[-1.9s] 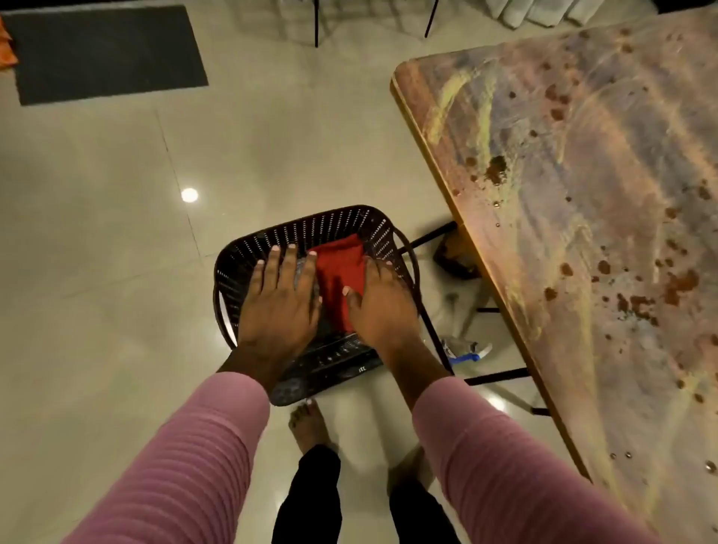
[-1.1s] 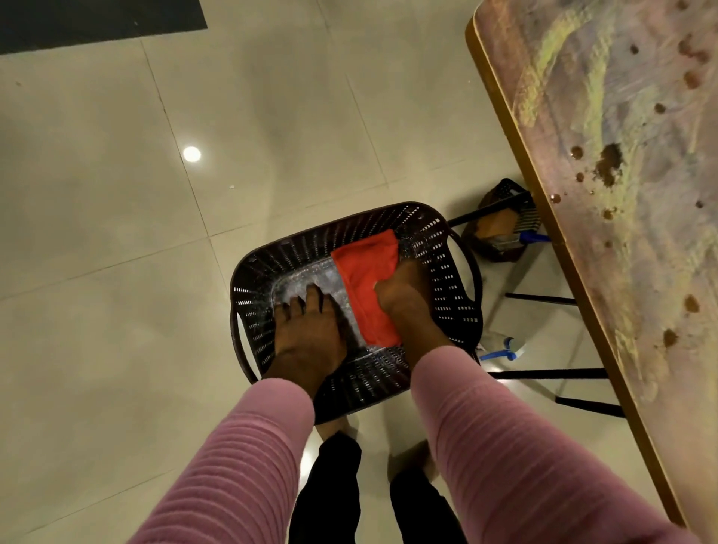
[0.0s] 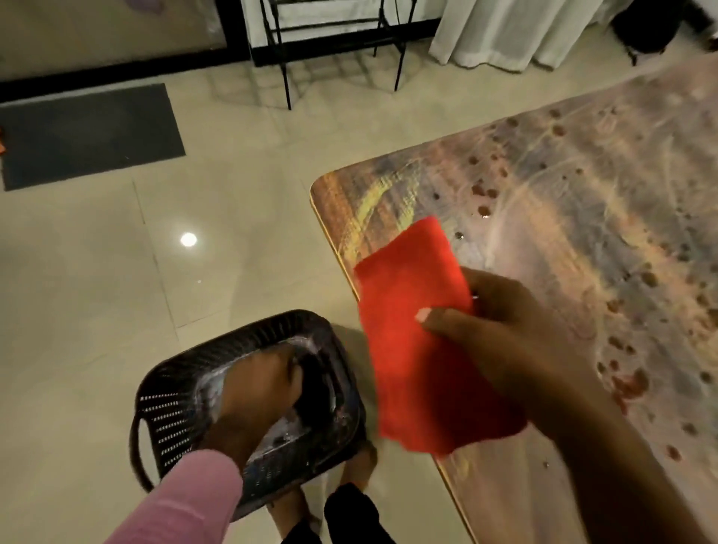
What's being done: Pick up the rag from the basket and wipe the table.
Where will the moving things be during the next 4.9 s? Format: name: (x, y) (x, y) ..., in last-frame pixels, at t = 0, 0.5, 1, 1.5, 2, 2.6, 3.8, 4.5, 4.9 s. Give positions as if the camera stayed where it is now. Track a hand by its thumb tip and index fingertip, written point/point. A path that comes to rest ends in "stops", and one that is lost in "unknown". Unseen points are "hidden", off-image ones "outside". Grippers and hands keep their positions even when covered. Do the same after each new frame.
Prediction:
red rag: (432, 342) (445, 256) (429, 299) (414, 303) (423, 279) (407, 257) (387, 218) (379, 220) (383, 231)
left hand: (300, 363)/(297, 363) (317, 238)/(325, 239) (300, 179)/(314, 191) (306, 188)/(322, 189) (307, 184)/(318, 175) (307, 188)/(316, 175) (307, 188)/(303, 187) (307, 195)/(298, 184) (306, 194)/(299, 184)
right hand: (418, 308)/(416, 295) (440, 279)/(449, 237) (381, 290)/(384, 264) (373, 299)/(370, 281) (390, 266)/(389, 239) (375, 236)/(371, 213) (356, 195)/(345, 179) (342, 199)/(329, 181) (349, 213)/(339, 193)

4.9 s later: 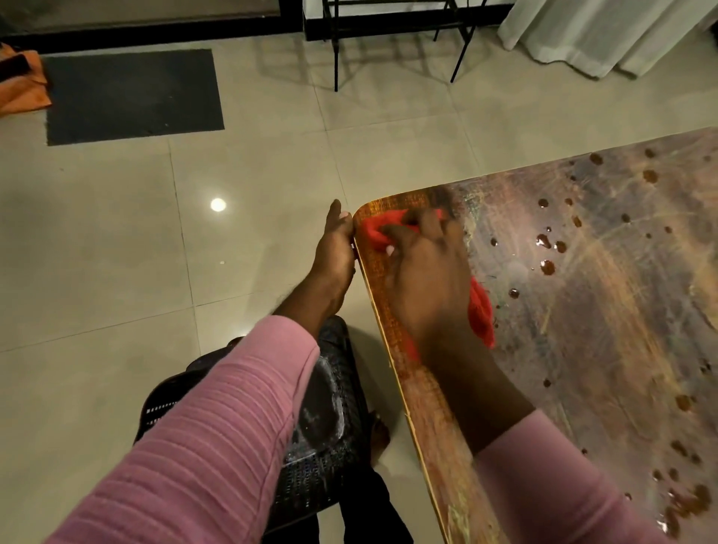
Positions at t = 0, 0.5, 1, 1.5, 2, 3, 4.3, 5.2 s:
red rag: (430, 280) (442, 316) (445, 360) (446, 403) (457, 453) (477, 502) outside outside
left hand: (347, 218)/(340, 202) (342, 211)/(330, 201) (357, 205)/(338, 191) (357, 208)/(345, 195) (376, 265)/(347, 239) (366, 273)/(368, 292) (407, 396)/(399, 376) (410, 404)/(397, 385)
right hand: (393, 253)/(386, 227) (410, 281)/(409, 263) (411, 330)/(402, 312) (411, 375)/(397, 357) (420, 423)/(402, 402) (437, 481)/(422, 452) outside outside

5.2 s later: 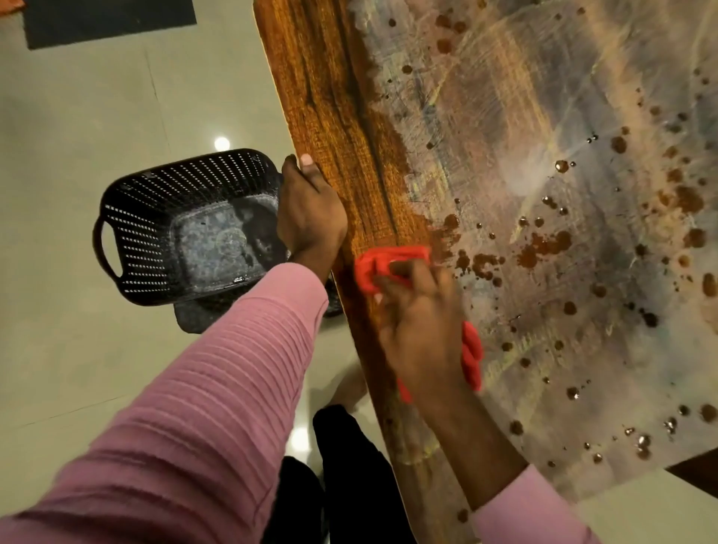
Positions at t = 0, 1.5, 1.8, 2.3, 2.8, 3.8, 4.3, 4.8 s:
red rag: (417, 321) (461, 365) (466, 365) (471, 409) (478, 432) (508, 508) outside (561, 543)
left hand: (300, 159)/(302, 162) (299, 158)/(298, 157) (324, 242)/(304, 227) (325, 255)/(311, 239) (326, 255)/(306, 237) (346, 332)/(318, 309) (347, 331)/(318, 308) (353, 367)/(322, 342)
right hand: (387, 300)/(377, 275) (444, 336)/(445, 311) (438, 339)/(447, 309) (449, 383)/(438, 353) (462, 406)/(448, 373) (487, 478)/(476, 442) (502, 517)/(495, 487) (545, 510)/(536, 475)

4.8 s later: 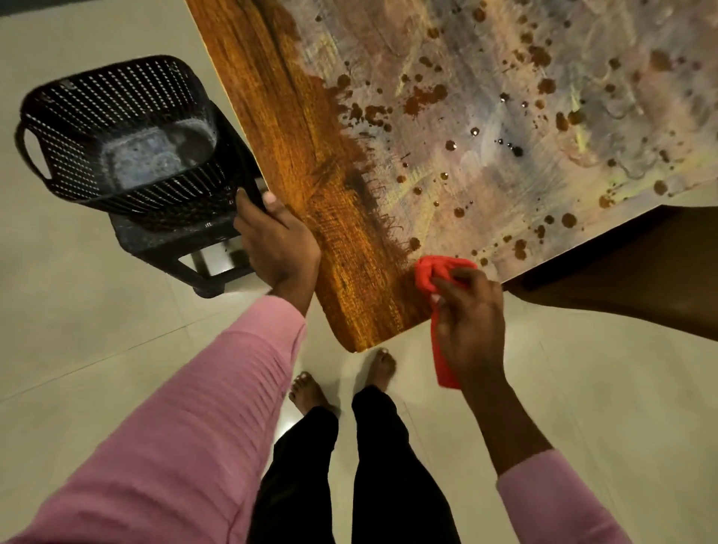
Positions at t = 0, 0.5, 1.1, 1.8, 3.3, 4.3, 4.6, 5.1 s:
red rag: (453, 319) (492, 298) (479, 283) (432, 302) (390, 208) (398, 128) (399, 150) (367, 129)
left hand: (264, 196)/(240, 192) (288, 218)/(258, 216) (287, 218)/(254, 218) (288, 218)/(259, 218) (245, 129)/(222, 135) (241, 129)/(222, 135) (242, 128)/(222, 135) (238, 109)/(219, 116)
right hand: (439, 296)/(431, 273) (474, 282)/(466, 256) (456, 268)/(449, 240) (409, 293)/(394, 269) (359, 190)/(350, 182) (374, 108)/(367, 93) (382, 142)/(372, 117) (352, 112)/(340, 93)

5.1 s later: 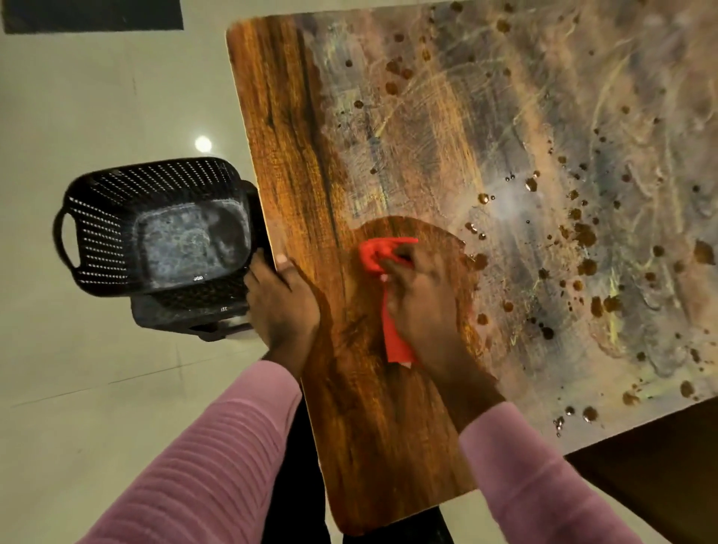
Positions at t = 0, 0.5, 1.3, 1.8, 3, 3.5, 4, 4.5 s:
red rag: (402, 297) (387, 271) (418, 216) (403, 196) (382, 150) (339, 124) (307, 70) (314, 47)
left hand: (277, 258)/(257, 250) (265, 184)/(242, 178) (253, 164)/(239, 165) (247, 115)/(226, 113) (251, 118)/(235, 117) (255, 117)/(239, 118) stops
right hand: (390, 278)/(382, 254) (367, 252)/(360, 229) (416, 186)/(414, 167) (396, 170)/(393, 150) (373, 120)/(371, 102) (326, 97)/(319, 78) (276, 36)/(279, 22) (282, 8)/outside

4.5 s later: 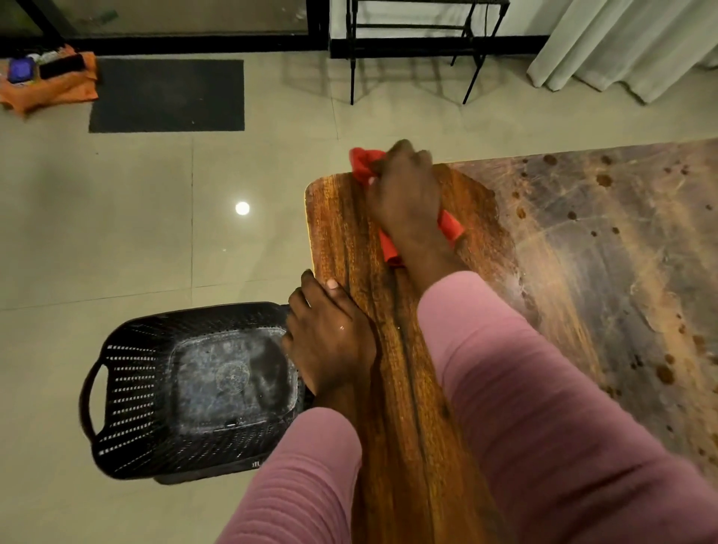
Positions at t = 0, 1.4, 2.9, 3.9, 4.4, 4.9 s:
red rag: (402, 207) (438, 262) (527, 194) (579, 275) (583, 341) (583, 380)
left hand: (330, 282)/(309, 274) (341, 284)/(316, 264) (444, 234)/(414, 206) (444, 238)/(414, 207) (444, 240)/(414, 210) (486, 277)/(458, 249)
right hand: (373, 173)/(389, 155) (430, 249)/(422, 214) (514, 174)/(518, 149) (579, 252)/(570, 221) (576, 320)/(558, 289) (574, 363)/(554, 330)

